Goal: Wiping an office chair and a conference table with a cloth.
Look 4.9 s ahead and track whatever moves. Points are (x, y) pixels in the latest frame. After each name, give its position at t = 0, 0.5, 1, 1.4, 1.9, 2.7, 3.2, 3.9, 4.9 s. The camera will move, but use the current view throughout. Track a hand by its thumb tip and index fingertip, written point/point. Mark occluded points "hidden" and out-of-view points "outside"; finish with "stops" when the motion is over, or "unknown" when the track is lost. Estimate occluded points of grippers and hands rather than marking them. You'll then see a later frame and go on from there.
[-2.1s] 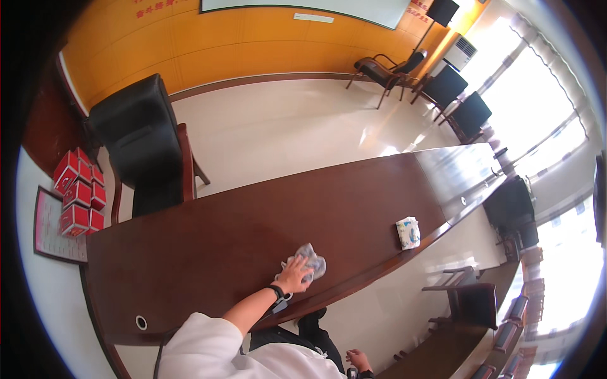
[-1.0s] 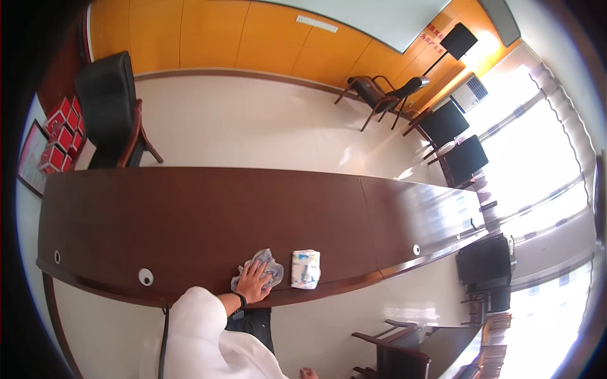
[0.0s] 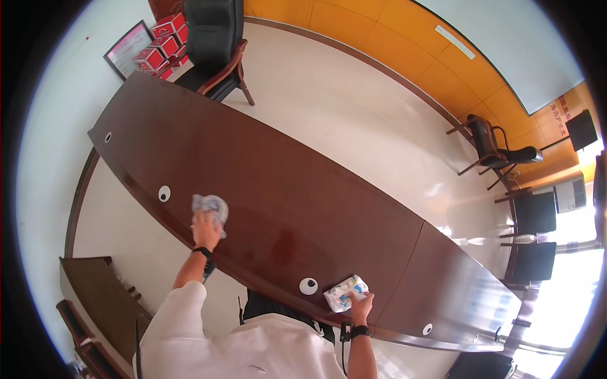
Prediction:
gray patterned cloth: (211, 213) (300, 259) (382, 307) (278, 249) (237, 219) (258, 184) (325, 249) (387, 259) (247, 198)
white pack of wet wipes: (346, 294) (401, 323) (414, 327) (408, 322) (412, 323) (421, 326) (421, 326) (415, 325) (420, 328)
left hand: (217, 222)/(212, 215) (314, 268)/(310, 257) (381, 312)/(393, 306) (293, 248)/(288, 233) (245, 219)/(232, 208) (266, 189)/(262, 181) (328, 262)/(331, 245) (392, 267)/(393, 255) (253, 196)/(243, 183)
right hand: (348, 290)/(364, 289) (402, 319)/(403, 322) (411, 325)/(410, 330) (410, 326)/(410, 327) (396, 289)/(404, 289) (401, 302)/(410, 297) (383, 306)/(392, 301) (408, 323)/(403, 325) (406, 326)/(402, 331)

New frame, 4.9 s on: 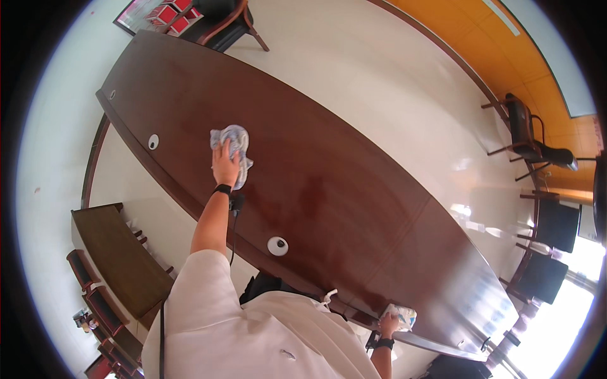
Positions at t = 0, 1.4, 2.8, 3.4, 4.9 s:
gray patterned cloth: (231, 152) (177, 90) (347, 162) (394, 263) (286, 228)
left hand: (237, 149)/(228, 136) (180, 85)/(173, 80) (352, 175)/(355, 158) (388, 275)/(402, 268) (279, 235)/(293, 230)
right hand: (388, 310)/(384, 314) (320, 206)/(342, 203) (344, 237)/(354, 226) (398, 328)/(403, 331) (335, 319)/(340, 320)

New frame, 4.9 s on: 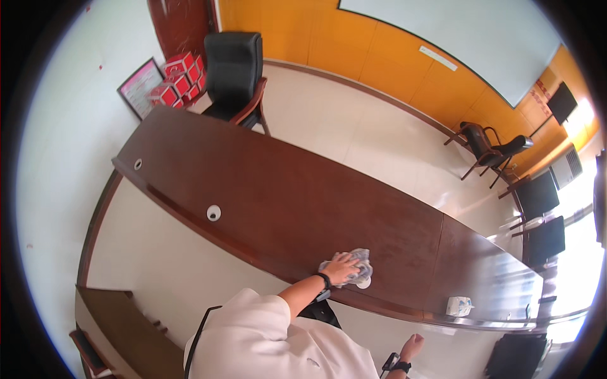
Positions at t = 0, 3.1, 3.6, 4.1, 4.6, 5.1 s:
gray patterned cloth: (352, 269) (149, 172) (150, 136) (197, 170) (152, 155) (241, 191)
left hand: (347, 278)/(359, 268) (150, 178)/(150, 167) (152, 135)/(147, 131) (194, 178)/(200, 165) (159, 154)/(152, 147) (240, 205)/(247, 185)

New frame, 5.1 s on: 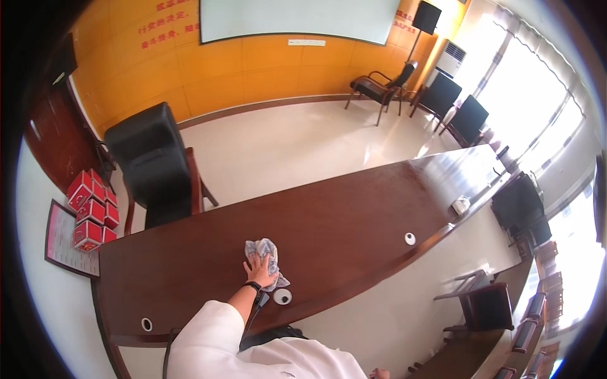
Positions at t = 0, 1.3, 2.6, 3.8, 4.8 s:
gray patterned cloth: (266, 262) (384, 216) (409, 191) (416, 180) (424, 196)
white pack of wet wipes: (461, 205) (461, 205) (460, 209) (425, 211) (425, 211)
left hand: (276, 273)/(266, 252) (391, 227)/(388, 209) (416, 196)/(408, 184) (425, 185)/(414, 174) (431, 203)/(424, 191)
right hand: (374, 364)/(371, 365) (420, 348)/(417, 352) (455, 227)/(454, 214) (433, 244)/(426, 234) (479, 234)/(478, 228)

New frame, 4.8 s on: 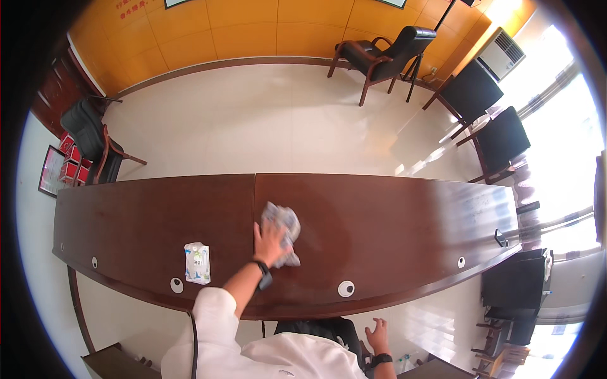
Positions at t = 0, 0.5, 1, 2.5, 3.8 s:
gray patterned cloth: (281, 232) (329, 260) (243, 264) (272, 280) (411, 262)
left hand: (290, 248)/(286, 226) (330, 281)/(334, 258) (247, 284)/(251, 260) (288, 295)/(280, 269) (419, 281)/(427, 258)
right hand: (366, 327)/(374, 317) (391, 337)/(400, 330) (374, 321)/(381, 313) (415, 300)/(413, 300) (436, 311)/(434, 312)

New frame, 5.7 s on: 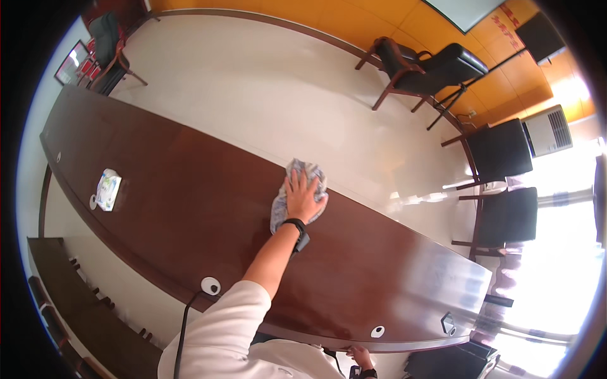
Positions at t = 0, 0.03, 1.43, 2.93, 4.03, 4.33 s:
gray patterned cloth: (300, 192) (309, 198) (193, 225) (269, 282) (349, 309) hidden
left hand: (323, 194)/(315, 174) (333, 200)/(325, 180) (210, 232)/(203, 210) (272, 296)/(282, 280) (345, 322)/(359, 309) unknown
right hand: (351, 345)/(348, 346) (352, 345)/(348, 346) (336, 372)/(339, 369) (346, 378)/(344, 378) (397, 364)/(396, 363) (388, 370)/(385, 370)

